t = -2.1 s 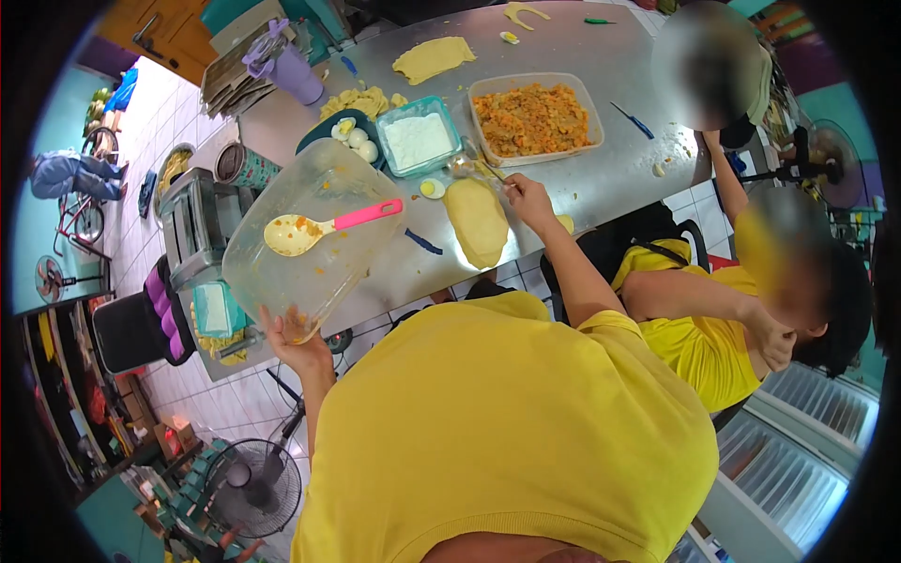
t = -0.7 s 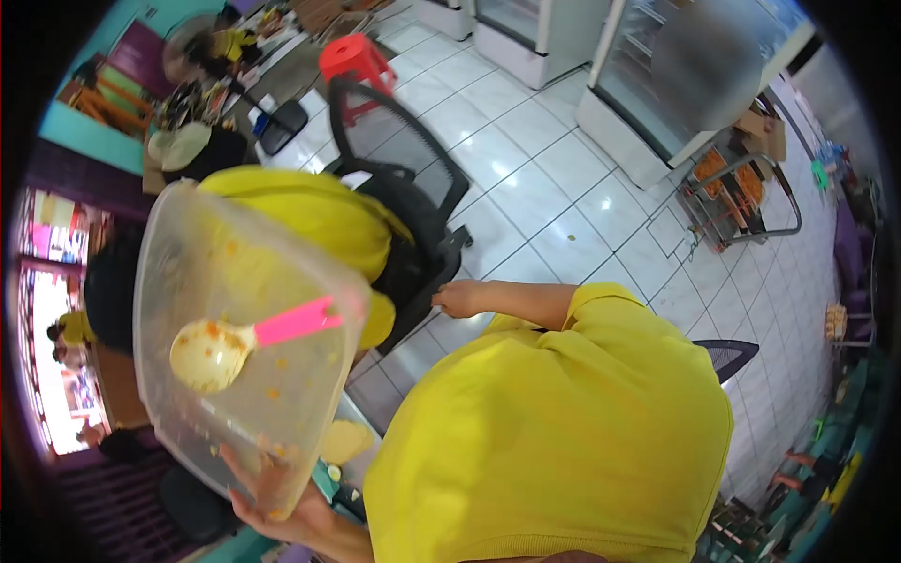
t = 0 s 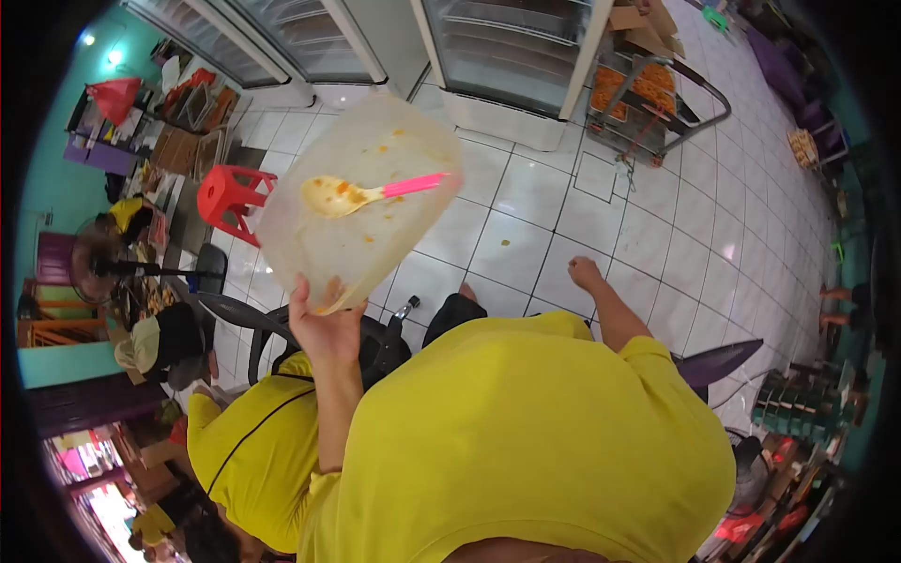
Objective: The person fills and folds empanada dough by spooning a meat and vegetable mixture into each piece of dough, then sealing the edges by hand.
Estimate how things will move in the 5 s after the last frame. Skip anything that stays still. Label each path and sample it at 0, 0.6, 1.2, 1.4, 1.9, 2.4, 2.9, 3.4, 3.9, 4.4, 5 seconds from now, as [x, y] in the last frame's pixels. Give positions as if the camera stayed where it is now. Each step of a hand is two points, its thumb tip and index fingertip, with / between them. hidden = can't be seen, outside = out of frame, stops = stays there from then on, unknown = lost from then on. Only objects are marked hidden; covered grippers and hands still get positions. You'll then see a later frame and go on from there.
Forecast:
clear plastic tub: [359, 201] [383, 105] [440, 64] [418, 61] [360, 41] [355, 46] [336, 53] [356, 35] [349, 38] [352, 33] [340, 51]
serving spoon with pink handle: [374, 193] [397, 125] [461, 31] [423, 7] outside [386, 5] [345, 38] outside outside outside outside
glass fridge door: [510, 42] [510, 42] [510, 42] [510, 42] outside outside outside outside outside outside outside
left hand: [298, 285]/[310, 262] [334, 140]/[320, 138] [397, 81]/[384, 93] [380, 79]/[372, 90] [336, 57]/[329, 68] [334, 63]/[329, 76] [300, 72]/[302, 78] [316, 47]/[320, 51] [307, 48]/[311, 52] [310, 43]/[314, 47] [299, 55]/[302, 59]
right hand: [567, 268]/[568, 266] [433, 138]/[437, 130] [479, 33]/[492, 39] [449, 1]/[459, 1] outside outside [359, 26]/[364, 28] outside/[415, 4] outside outside outside

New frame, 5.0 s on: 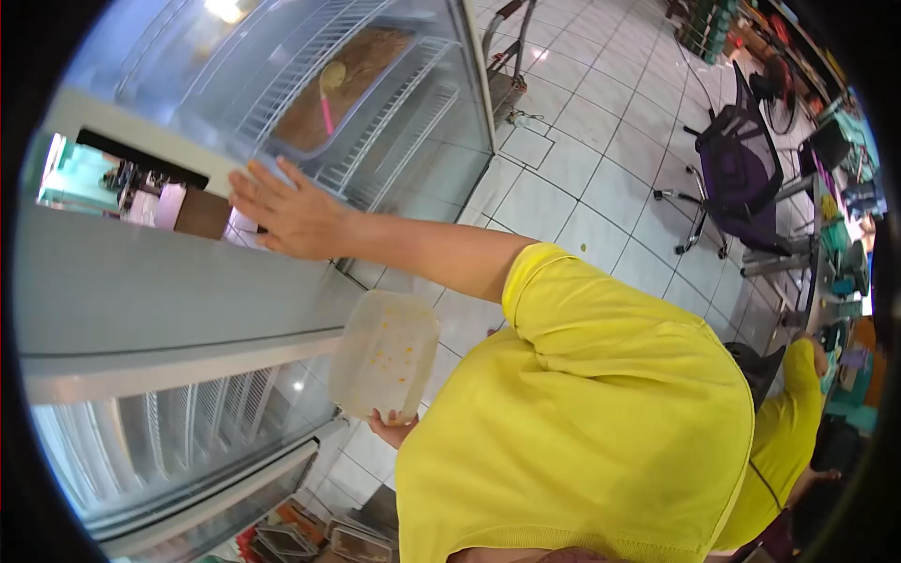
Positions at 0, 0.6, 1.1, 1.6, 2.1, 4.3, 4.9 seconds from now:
clear plastic tub: [384, 355] [502, 203] [624, 92] [638, 65] [548, 10] hidden hidden
left hand: [374, 413]/[369, 411] [464, 239]/[463, 243] [595, 95]/[571, 97] [526, 11]/[506, 1] [528, 14]/[520, 10] [732, 110]/[748, 123] [740, 140]/[745, 145]
right hand: [262, 243]/[237, 199] [554, 163]/[556, 146] [670, 112]/[673, 116] [671, 81]/[671, 85] [572, 19]/[573, 22] [556, 92]/[556, 92] [685, 204]/[692, 218]

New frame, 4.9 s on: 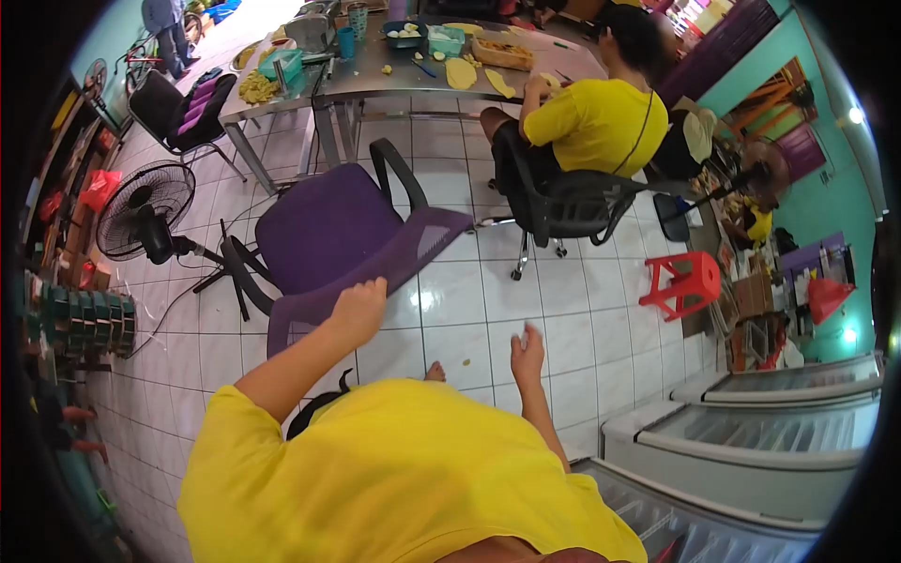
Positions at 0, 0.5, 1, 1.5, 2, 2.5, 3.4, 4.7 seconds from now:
purple office chair: [345, 253] [377, 255] [375, 190] [335, 156] [337, 149] [340, 117] stops
left hand: [373, 305]/[375, 294] [397, 329]/[401, 319] [364, 246]/[377, 226] [215, 275]/[216, 259] [206, 247]/[205, 237] [219, 160]/[222, 154] [190, 129]/[189, 127] [207, 84]/[206, 82]
right hand: [510, 340]/[520, 326] [472, 295]/[467, 289] [480, 227]/[470, 217] [303, 225]/[329, 201] [327, 201]/[360, 196] [324, 191]/[331, 180] [314, 116]/[319, 114] [306, 96]/[314, 90]

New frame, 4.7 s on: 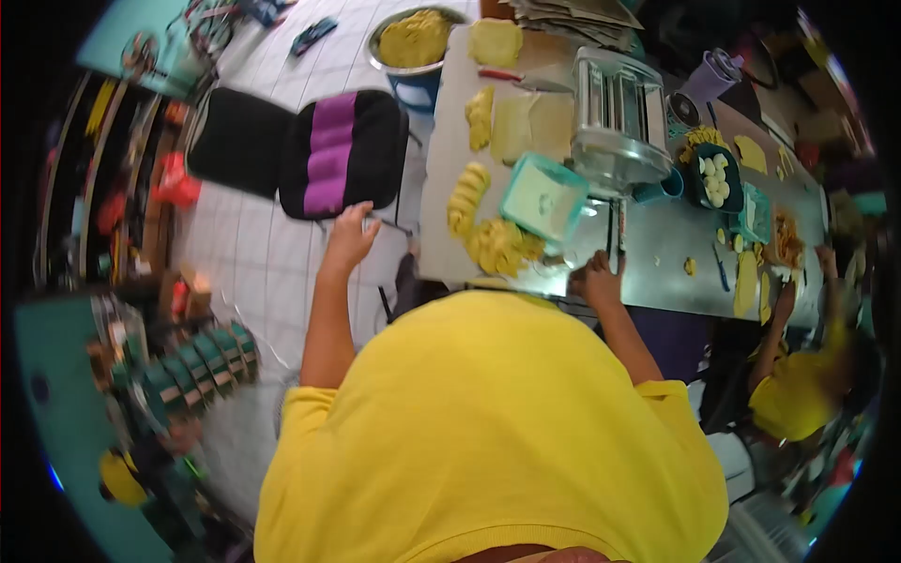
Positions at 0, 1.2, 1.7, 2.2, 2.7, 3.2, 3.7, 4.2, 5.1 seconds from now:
black and purple cushion: [341, 153] [292, 97] outside [715, 460] [685, 494] [657, 428] [656, 413] stops
left hand: [377, 221]/[369, 205] [273, 81]/[284, 76] [237, 12]/outside unknown
right hand: [581, 282]/[591, 266] [475, 351]/[489, 349] [449, 161]/[483, 137] [657, 539]/outside [703, 543]/[698, 557] [625, 465]/[607, 472] [450, 366]/[446, 367] [443, 276]/[440, 279] [470, 279]/[466, 288]

